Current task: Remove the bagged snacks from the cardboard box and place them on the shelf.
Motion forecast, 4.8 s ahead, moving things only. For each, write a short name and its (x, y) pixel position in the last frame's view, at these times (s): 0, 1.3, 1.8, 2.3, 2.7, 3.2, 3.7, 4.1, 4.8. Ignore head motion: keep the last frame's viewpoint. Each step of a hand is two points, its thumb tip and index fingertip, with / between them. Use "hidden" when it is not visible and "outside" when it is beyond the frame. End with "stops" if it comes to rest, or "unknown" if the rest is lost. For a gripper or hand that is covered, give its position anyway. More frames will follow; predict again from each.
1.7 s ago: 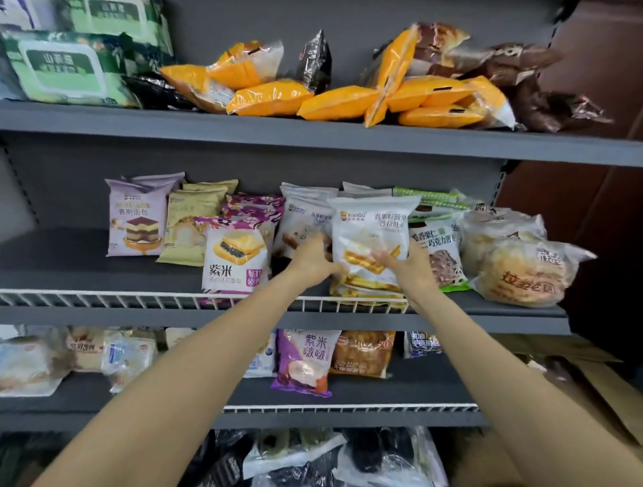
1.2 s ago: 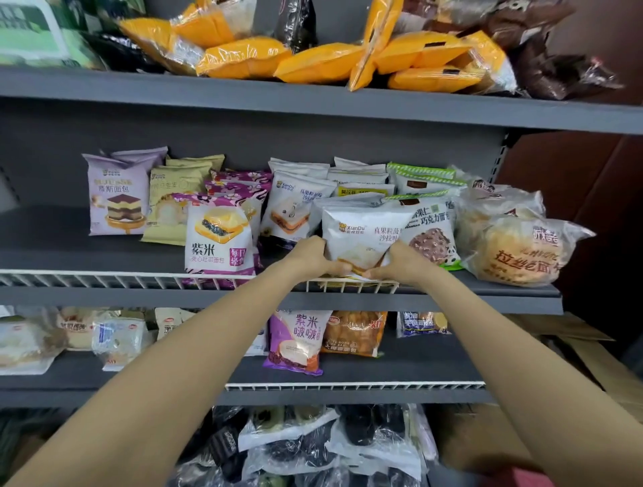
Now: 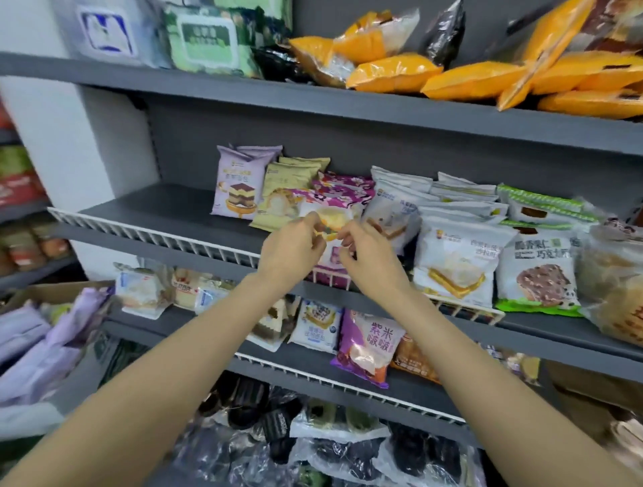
purple mousse bread bag: (75, 319) (56, 306) outside outside (111, 166) (223, 170) (230, 159) stops
purple mousse bread bag: (20, 331) outside outside outside (37, 244) (122, 172) (142, 182) (183, 169) (214, 201)
left hand: (319, 232)/(317, 225) outside outside outside (62, 195)/(65, 199) (103, 145)/(106, 145) (105, 145)/(118, 147) (139, 138)/(146, 145) (192, 192)/(195, 188)
right hand: (342, 245)/(339, 236) (54, 322)/(79, 320) outside outside (101, 180)/(125, 182) (211, 153)/(232, 160) (150, 149)/(188, 125) (184, 164)/(194, 154) (205, 196)/(202, 170)

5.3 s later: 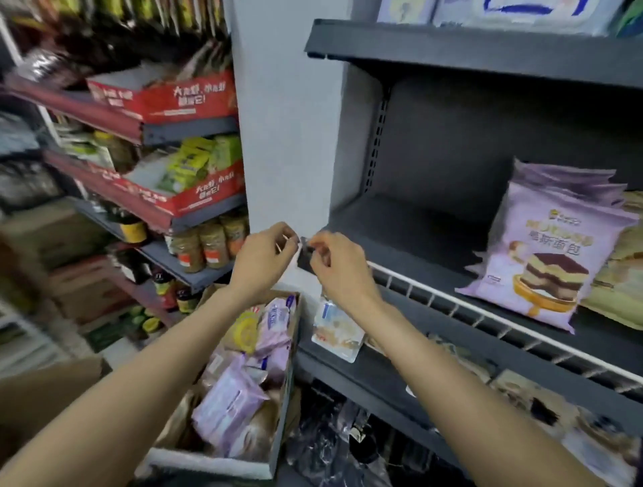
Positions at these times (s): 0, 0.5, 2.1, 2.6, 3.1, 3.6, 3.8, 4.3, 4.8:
pinkish-purple mousse bread bag: (229, 407) (229, 407) (232, 204) (366, 171) (384, 169) (426, 182) (438, 171) (459, 149) (466, 153)
yellow mousse bread bag: (179, 420) (179, 420) (184, 228) (297, 170) (327, 144) (341, 149) (360, 148) (413, 169) (430, 194)
left hand: (296, 236)/(295, 243) (206, 350)/(199, 344) (195, 164)/(194, 157) (265, 133)/(269, 131) (364, 126)/(352, 148) (335, 137)/(339, 151) (347, 131)/(351, 154) (409, 154)/(410, 163) (421, 153)/(431, 156)
right hand: (317, 252)/(308, 245) (237, 356)/(247, 351) (230, 184)/(229, 187) (379, 152)/(352, 156) (404, 151)/(373, 154) (432, 162)/(476, 140) (447, 150)/(500, 112) (493, 110)/(501, 108) (485, 115)/(500, 120)

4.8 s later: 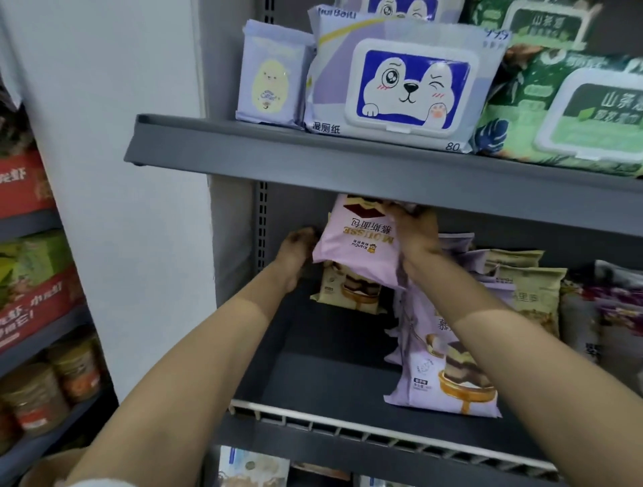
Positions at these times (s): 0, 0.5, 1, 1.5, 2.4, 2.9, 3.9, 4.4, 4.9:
pinkish-purple mousse bread bag: (362, 237) (316, 230) (346, 244) (344, 273) hidden hidden hidden (341, 256) (341, 256)
clear and yellow pineapple bread bag: outside outside outside outside outside outside outside (36, 355) (232, 291)
purple and white taro bread bag: outside outside outside outside outside (154, 482) (99, 445) (124, 283) (299, 255)
left hand: (315, 233)/(325, 234) (307, 240)/(300, 237) (335, 240)/(287, 201) (332, 277)/(329, 260) outside/(25, 486) outside/(88, 469) (51, 456)/(60, 449) (7, 274)/(10, 280) (209, 222)/(215, 235)
right hand: (372, 198)/(384, 200) (333, 234)/(404, 208) (348, 240)/(389, 208) (336, 279)/(355, 224) (92, 478)/(95, 476) (144, 484)/(185, 436) (85, 424)/(68, 429) (94, 310)/(129, 238) (299, 243)/(318, 204)

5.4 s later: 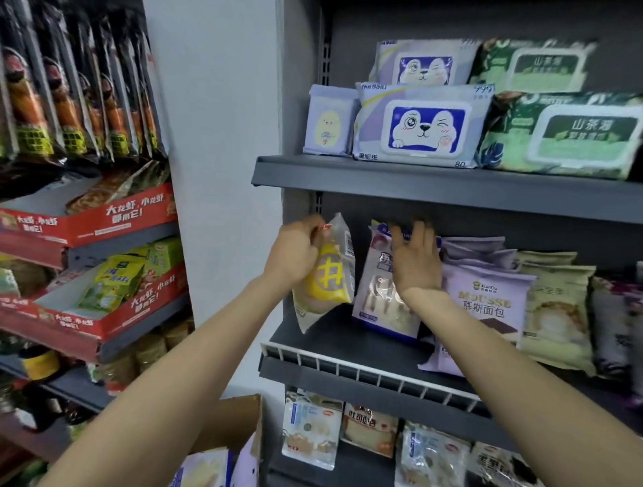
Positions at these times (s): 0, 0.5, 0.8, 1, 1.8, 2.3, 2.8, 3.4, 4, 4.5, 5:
clear and yellow pineapple bread bag: (325, 271) (330, 256) (339, 248) (326, 248) (323, 268) (344, 254) (347, 263) (357, 255) stops
purple and white taro bread bag: (390, 284) (406, 283) stops
purple and white taro bread bag: (204, 470) (204, 470) (204, 470) (204, 470) (204, 470) (204, 470) (204, 470) (204, 470) (204, 470) (191, 462) (157, 416)
purple mousse bread bag: (247, 464) (247, 464) (247, 464) (247, 464) (247, 464) (247, 464) (247, 464) (247, 464) (247, 464) outside (196, 451)
left hand: (319, 229)/(321, 235) (299, 224)/(280, 210) (312, 261)/(295, 244) (310, 259)/(287, 248) (290, 257)/(292, 243) (307, 275)/(308, 260) (281, 266)/(289, 263) (151, 398)/(151, 402) outside (176, 470)/(174, 475) (158, 429)/(158, 433)
right hand: (402, 255)/(396, 219) (332, 263)/(341, 238) (340, 259)/(349, 238) (321, 260)/(357, 207) (301, 275)/(323, 231) (332, 265)/(317, 226) (313, 266)/(307, 241) (190, 404)/(191, 398) (201, 486)/(225, 457) (240, 470)/(242, 451) (224, 420)/(224, 430)

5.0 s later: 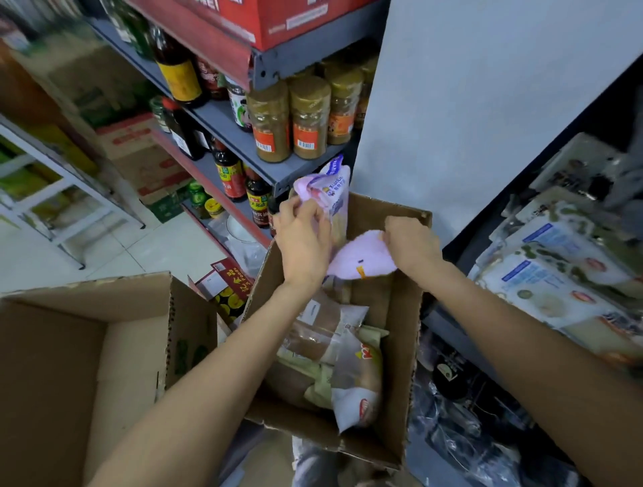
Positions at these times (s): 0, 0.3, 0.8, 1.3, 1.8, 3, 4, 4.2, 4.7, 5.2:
purple and white taro bread bag: (325, 201) (321, 148) outside outside outside outside outside stops
purple mousse bread bag: (362, 257) (379, 201) outside hidden hidden hidden hidden hidden hidden hidden
clear and yellow pineapple bread bag: (323, 323) (323, 323) (323, 323) (323, 323) (323, 323) (323, 323) (323, 323) (323, 323) (319, 320) (338, 279)
left hand: (318, 214)/(317, 217) (304, 162)/(304, 168) outside unknown
right hand: (390, 231)/(391, 244) (428, 167)/(413, 174) outside unknown

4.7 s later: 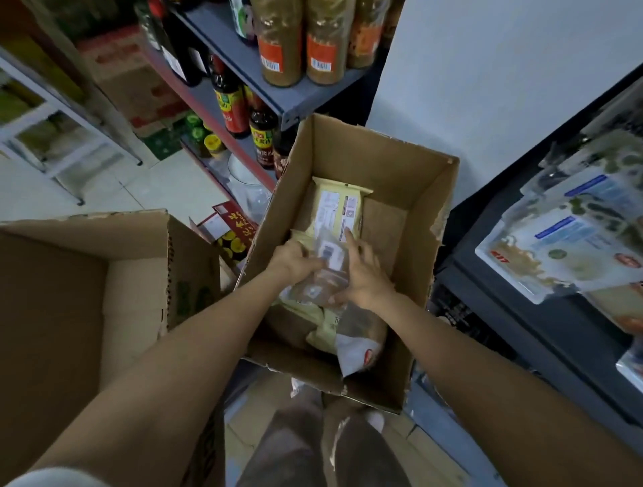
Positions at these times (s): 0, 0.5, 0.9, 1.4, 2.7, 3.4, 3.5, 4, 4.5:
clear and yellow pineapple bread bag: (325, 269) (351, 229) outside hidden hidden hidden hidden hidden hidden
clear and yellow pineapple bread bag: (360, 337) (360, 337) (360, 337) (360, 337) (360, 337) (360, 337) (360, 337) (358, 282) (389, 187)
yellow mousse bread bag: (299, 296) (299, 296) (299, 296) (299, 296) (299, 296) (299, 296) (299, 296) (313, 264) (322, 210)
left hand: (323, 259)/(313, 263) (326, 210)/(330, 215) outside/(394, 49) unknown
right hand: (329, 301)/(346, 228) (350, 259)/(382, 182) (447, 81)/outside unknown

